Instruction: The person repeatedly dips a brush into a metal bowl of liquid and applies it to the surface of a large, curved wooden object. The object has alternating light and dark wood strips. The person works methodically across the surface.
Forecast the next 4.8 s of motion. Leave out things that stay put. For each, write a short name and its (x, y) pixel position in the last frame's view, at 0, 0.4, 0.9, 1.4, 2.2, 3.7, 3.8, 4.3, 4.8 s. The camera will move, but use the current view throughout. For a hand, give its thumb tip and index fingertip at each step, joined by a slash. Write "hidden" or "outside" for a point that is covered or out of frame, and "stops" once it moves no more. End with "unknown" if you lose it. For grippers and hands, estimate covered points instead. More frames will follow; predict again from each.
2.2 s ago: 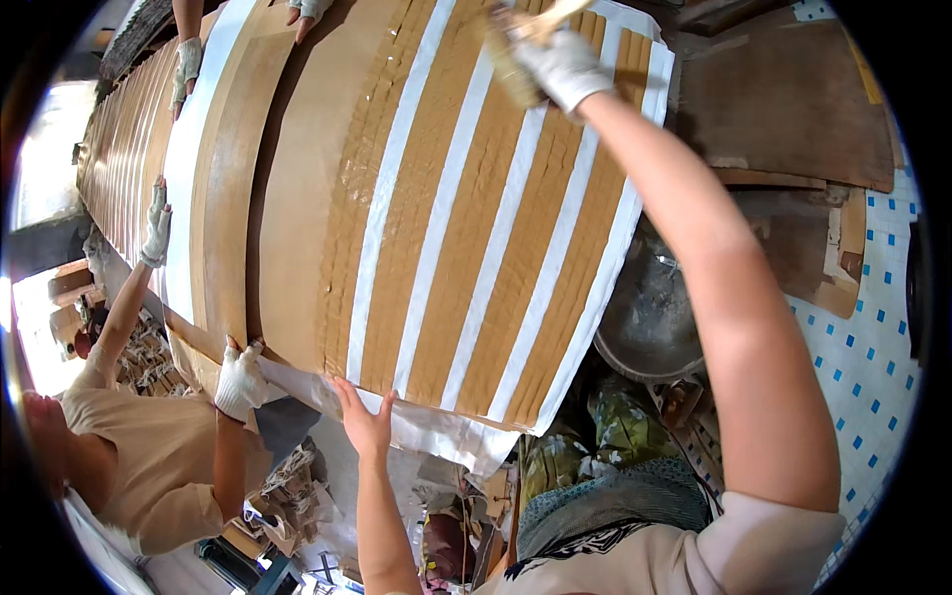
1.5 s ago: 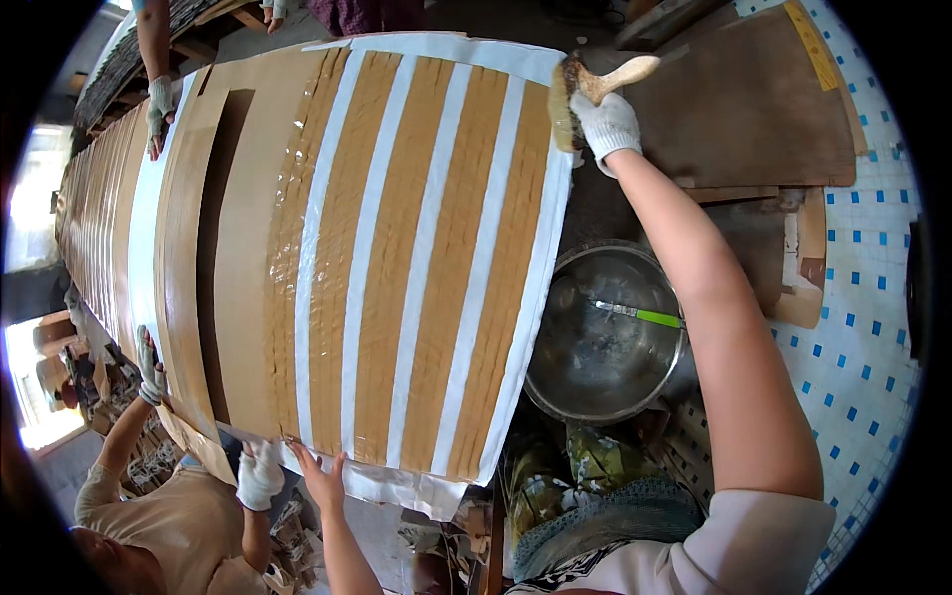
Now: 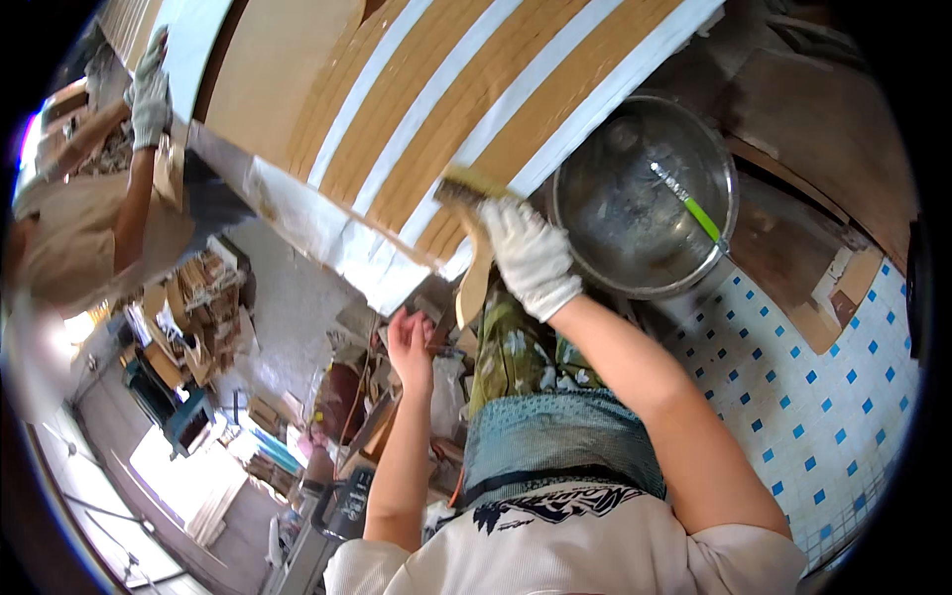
wide brush with wooden handle: (473, 220) (561, 159) (557, 263) (653, 276) (722, 276) (529, 155) (335, 233) (181, 374) (157, 356)
large metal bowl with green-handled ladle: (643, 196) (643, 196) (643, 196) (643, 196) (648, 194) (372, 279) (324, 328) (260, 424) (195, 406)
left hand: (417, 323)/(406, 310) (437, 288)/(425, 273) (444, 275)/(434, 264) (446, 262)/(423, 261) (463, 293)/(470, 293) (317, 446)/(311, 397) (299, 473)/(293, 430) (283, 503)/(282, 495) (226, 460)/(230, 455)
right hand: (506, 221)/(499, 201) (549, 183)/(558, 153) (552, 283)/(566, 256) (643, 285)/(656, 284) (736, 277)/(724, 269) (581, 166)/(528, 91) (301, 255)/(327, 186) (165, 379)/(173, 362) (148, 356)/(155, 351)

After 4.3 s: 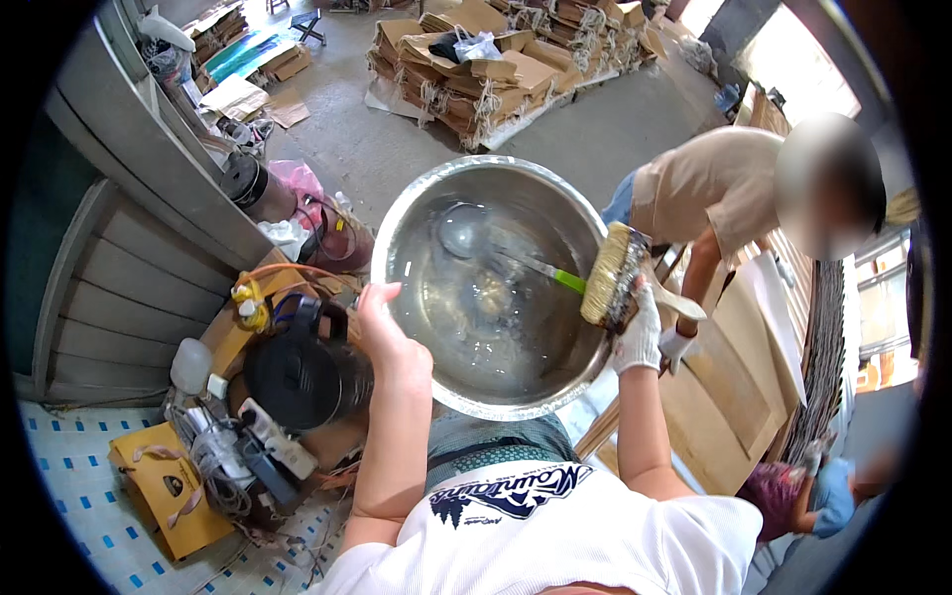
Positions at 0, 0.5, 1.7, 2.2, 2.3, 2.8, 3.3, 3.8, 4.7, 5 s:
wide brush with wooden handle: (625, 280) (563, 118) (689, 76) (715, 80) (720, 82) (740, 89) (754, 103) (774, 124) (792, 141) (783, 119)
large metal bowl with green-handled ladle: (494, 289) (487, 120) (650, 59) (689, 63) (696, 65) (720, 75) (742, 89) (770, 114) (786, 137) (786, 137)
left hand: (387, 285)/(390, 277) (405, 123)/(397, 125) (617, 24)/(622, 31) (670, 33)/(673, 38) (679, 36)/(682, 42) (705, 48)/(707, 53) (736, 66)/(738, 70) (769, 99)/(770, 105) (780, 128)/(781, 131) (777, 103)/(775, 105)
right hand: (648, 281)/(633, 273) (573, 110)/(565, 116) (694, 74)/(691, 79) (719, 80)/(716, 84) (725, 82)/(723, 85) (745, 90)/(742, 93) (757, 103)/(755, 105) (777, 121)/(776, 127) (789, 135)/(792, 140) (782, 119)/(784, 119)

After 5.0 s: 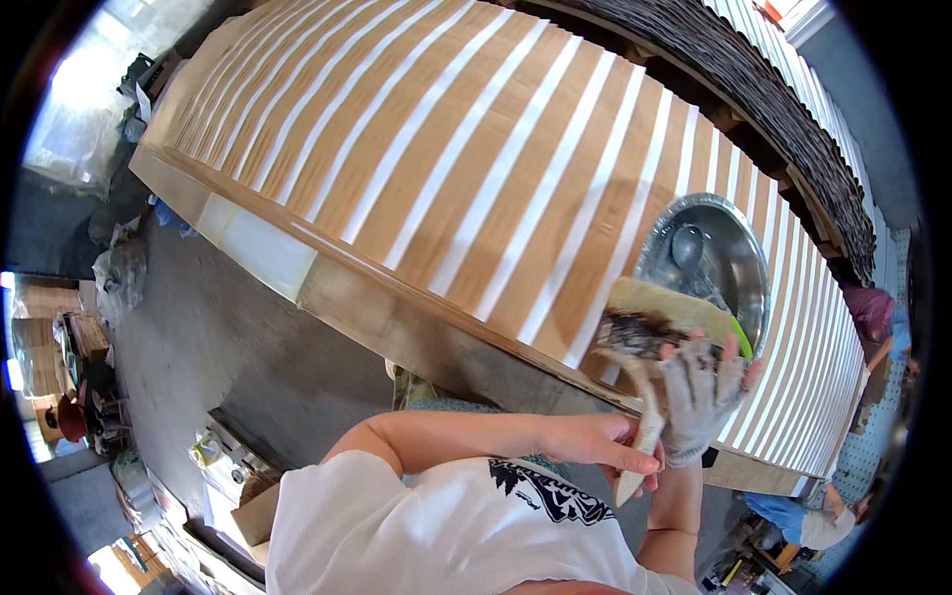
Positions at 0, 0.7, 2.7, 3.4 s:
wide brush with wooden handle: (659, 345) (229, 174) (230, 169) (225, 166)
left hand: (649, 468)/(654, 466) (266, 219)/(269, 212) (264, 204)/(270, 194) (262, 200)/(266, 189)
right hand: (669, 362)/(671, 347) (429, 179)/(431, 195) (425, 159)/(444, 164) (388, 125)/(397, 139)

